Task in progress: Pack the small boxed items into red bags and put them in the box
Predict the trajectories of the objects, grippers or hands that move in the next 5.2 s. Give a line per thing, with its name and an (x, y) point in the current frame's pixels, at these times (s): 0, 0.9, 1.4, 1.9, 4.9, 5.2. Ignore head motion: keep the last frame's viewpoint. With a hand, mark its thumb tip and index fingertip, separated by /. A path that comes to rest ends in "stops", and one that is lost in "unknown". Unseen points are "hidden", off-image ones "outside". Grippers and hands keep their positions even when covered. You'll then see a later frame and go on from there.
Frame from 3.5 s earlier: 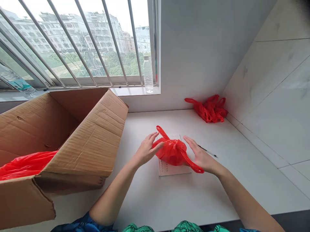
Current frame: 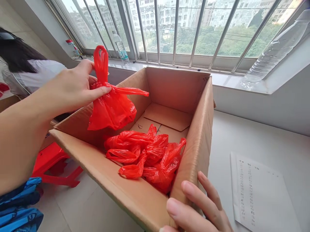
red plastic bag: (111, 107) (183, 131) (183, 131) (183, 131) hidden hidden
red plastic bag: (128, 139) (123, 139) (123, 137) (116, 135) hidden hidden
red plastic bag: (124, 155) (124, 155) (124, 155) (119, 149) hidden hidden
red plastic bag: hidden hidden hidden hidden outside (303, 185)
large cardboard box: (148, 142) (154, 140) (153, 142) (155, 140) (178, 122) (178, 122)
left hand: (112, 90)/(100, 77) (144, 121)/(140, 115) (134, 124)/(131, 117) (127, 136)/(133, 135) (266, 225)/outside (270, 189)/(284, 184)
right hand: (174, 213)/(165, 230) (167, 222)/outside (165, 223)/outside outside outside outside

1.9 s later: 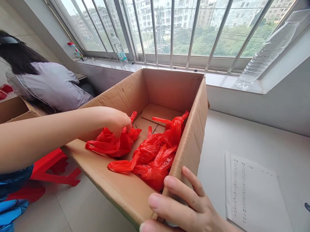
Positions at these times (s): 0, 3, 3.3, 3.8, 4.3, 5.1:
red plastic bag: hidden outside (272, 175) (248, 164) (257, 171) (276, 202)
large cardboard box: (144, 139) (167, 122) stops
left hand: (122, 135)/(128, 135) (246, 219)/outside (255, 187)/(268, 182) (244, 178)/(252, 159) (247, 178)/(257, 166) (284, 181)/(266, 179)
right hand: outside outside outside (247, 178)/(253, 160) (259, 183)/(262, 166) (302, 194)/(290, 191)

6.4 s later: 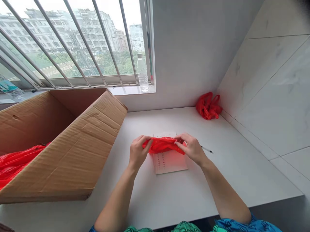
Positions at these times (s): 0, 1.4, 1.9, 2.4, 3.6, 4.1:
red plastic bag: (164, 145) (169, 145) (166, 147) (167, 144) stops
small dark printed box: hidden (169, 144) (167, 144) (164, 144) hidden (160, 139)
left hand: (151, 140)/(153, 142) (159, 150)/(153, 162) (152, 159)/(153, 148) (156, 146)/(157, 138) (152, 139)/(154, 145) (156, 134)/(157, 133)
right hand: (176, 142)/(174, 142) (174, 151)/(174, 144) unknown

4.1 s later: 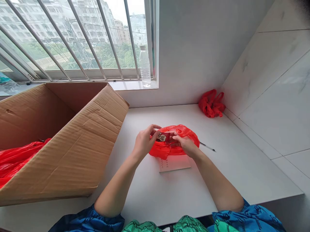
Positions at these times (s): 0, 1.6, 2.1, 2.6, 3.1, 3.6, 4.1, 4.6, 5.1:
red plastic bag: (173, 142) (178, 140) (177, 141) (176, 142) (176, 144) (174, 138) (166, 135) (166, 138) (166, 138)
small dark printed box: (164, 137) (175, 135) (169, 137) hidden hidden hidden hidden hidden hidden
left hand: (159, 132)/(161, 131) (168, 149)/(168, 135) (166, 139)/(166, 136) (164, 146)/(165, 141) (165, 152)/(166, 147) (163, 146)/(163, 147) (140, 121)/(136, 110) (146, 122)/(124, 103) (149, 119)/(154, 120)
right hand: (172, 136)/(164, 133) (181, 131)/(180, 132) (181, 133)/(177, 131) unknown

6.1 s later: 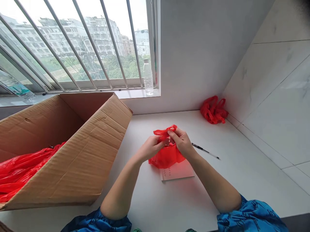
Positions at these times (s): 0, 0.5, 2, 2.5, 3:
left hand: (167, 141)/(165, 147) (167, 136)/(168, 132) (167, 152)/(168, 141) (160, 148)/(162, 138) (166, 153)/(166, 140)
right hand: (169, 131)/(167, 137) (171, 135)/(168, 138) (167, 159)/(166, 140) (176, 151)/(169, 141) (171, 158)/(171, 138)

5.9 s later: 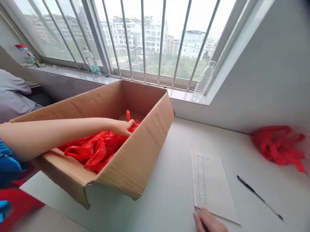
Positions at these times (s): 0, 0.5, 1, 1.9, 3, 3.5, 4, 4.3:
red plastic bag: (267, 142) (267, 142) (273, 134) (212, 176) (207, 174) (207, 179) (213, 182) (215, 171)

